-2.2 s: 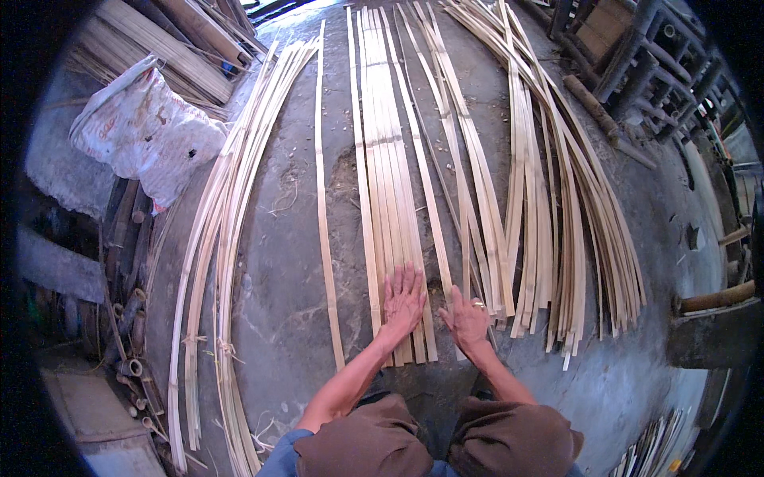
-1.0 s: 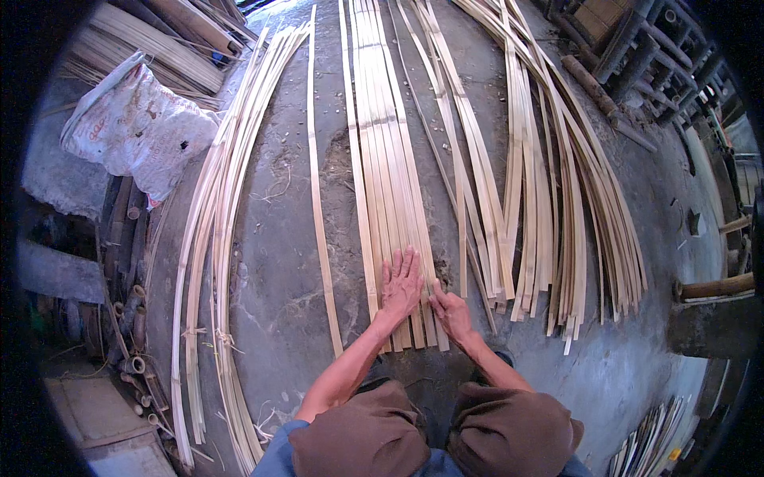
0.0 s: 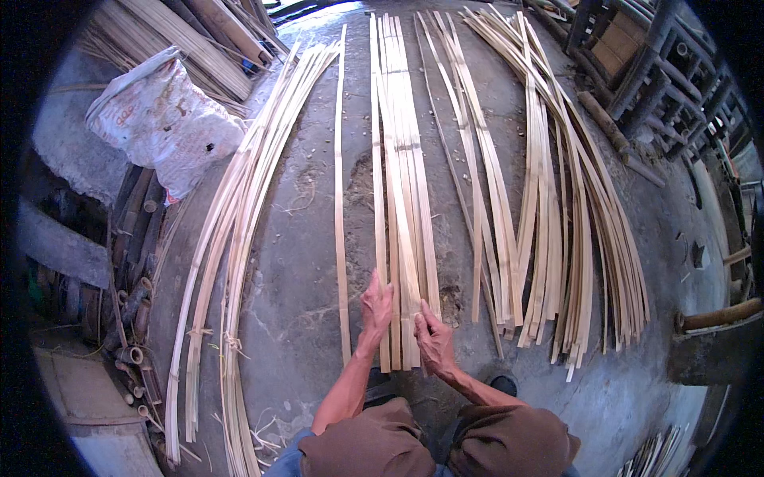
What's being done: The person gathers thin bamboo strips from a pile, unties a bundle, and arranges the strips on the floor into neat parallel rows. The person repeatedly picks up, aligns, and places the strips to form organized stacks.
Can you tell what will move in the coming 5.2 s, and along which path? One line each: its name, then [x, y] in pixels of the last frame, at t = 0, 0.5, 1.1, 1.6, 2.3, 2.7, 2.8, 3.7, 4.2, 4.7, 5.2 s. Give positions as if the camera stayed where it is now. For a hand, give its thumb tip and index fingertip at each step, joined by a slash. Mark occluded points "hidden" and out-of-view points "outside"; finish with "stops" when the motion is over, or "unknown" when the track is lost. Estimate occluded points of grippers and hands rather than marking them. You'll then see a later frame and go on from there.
long thin bamboo strip: [398, 197] [392, 195] [347, 192] [322, 206] stops
long thin bamboo strip: [474, 175] [474, 175] [474, 175] [492, 191] [433, 195] [441, 190] [443, 190] [376, 199] [374, 209] [389, 201] [389, 201]
long thin bamboo strip: [378, 193] [375, 192] [380, 194] [380, 194] [380, 194] [380, 194] [380, 194] [366, 195] [371, 208] [375, 241] [372, 206]
left hand: [388, 286]/[379, 271] [384, 287]/[367, 273] [349, 275]/[341, 266] [386, 287]/[369, 265] [429, 304]/[428, 279] [403, 288]/[384, 264] [395, 288]/[374, 265] [373, 271]/[368, 266] [383, 279]/[378, 275] [383, 278]/[375, 266] [381, 278]/[370, 256]
right hand: [417, 318]/[424, 302] [413, 329]/[418, 306] [466, 292]/[480, 272] [492, 289]/[497, 283] [439, 329]/[446, 312] [446, 319]/[456, 300] [446, 319]/[455, 299] [382, 331]/[390, 307] [388, 329]/[389, 304] [424, 321]/[425, 302] [395, 357]/[388, 336]

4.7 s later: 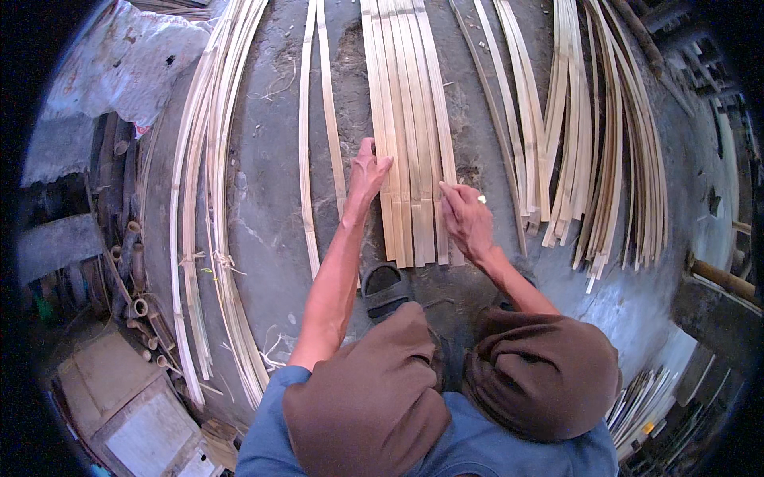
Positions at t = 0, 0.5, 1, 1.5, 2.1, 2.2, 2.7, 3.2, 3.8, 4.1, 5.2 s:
long thin bamboo strip with dark edge: [489, 101] [489, 101] [489, 101] [489, 101] [468, 48] [474, 54] [461, 61] [451, 68] [454, 89] [452, 115] [451, 57]
long thin bamboo strip: [377, 113] [370, 76] [374, 64] [375, 74] [370, 63] stops
left hand: [388, 157]/[378, 143] [386, 156]/[372, 132] [387, 169]/[369, 152] [383, 178]/[369, 161] [412, 177]/[397, 152] [433, 184]/[422, 155] [451, 192]/[448, 163] [449, 191]/[445, 162] [448, 188]/[447, 161] [446, 189]/[455, 166] [464, 199]/[464, 168]
right hand: [439, 207]/[440, 185] [405, 250]/[397, 225] [410, 249]/[400, 225] [407, 246]/[399, 223] [509, 202]/[512, 176] [504, 204]/[510, 177] [472, 206]/[482, 183] [461, 194]/[467, 173] [461, 195]/[463, 173] [460, 195]/[461, 174] [515, 189]/[527, 173]

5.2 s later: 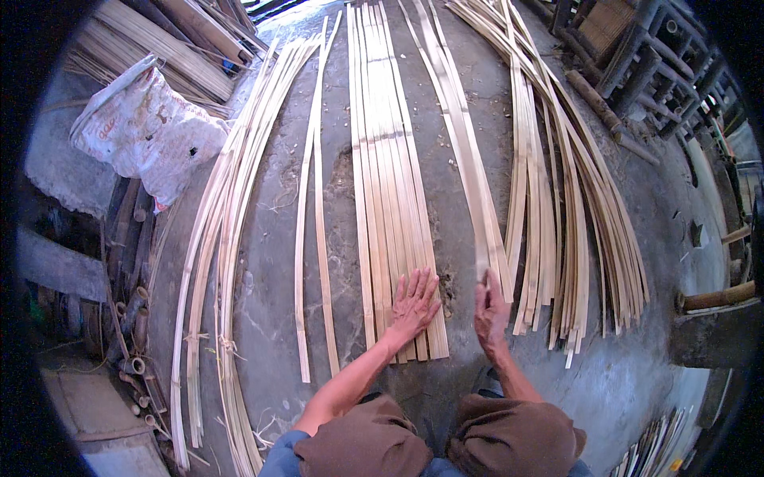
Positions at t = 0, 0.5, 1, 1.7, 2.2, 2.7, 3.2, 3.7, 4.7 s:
long thin bamboo strip: [468, 176] [434, 185] [429, 182] [424, 185] [423, 187] [441, 182] [436, 169] [368, 192] [378, 191]
right hand: [479, 289]/[490, 273] [452, 302]/[462, 285] [447, 309]/[459, 291] [448, 307]/[452, 290] [447, 310]/[454, 289] [456, 303]/[449, 296] [455, 316]/[456, 292] [402, 338]/[399, 320] [394, 353]/[398, 324]

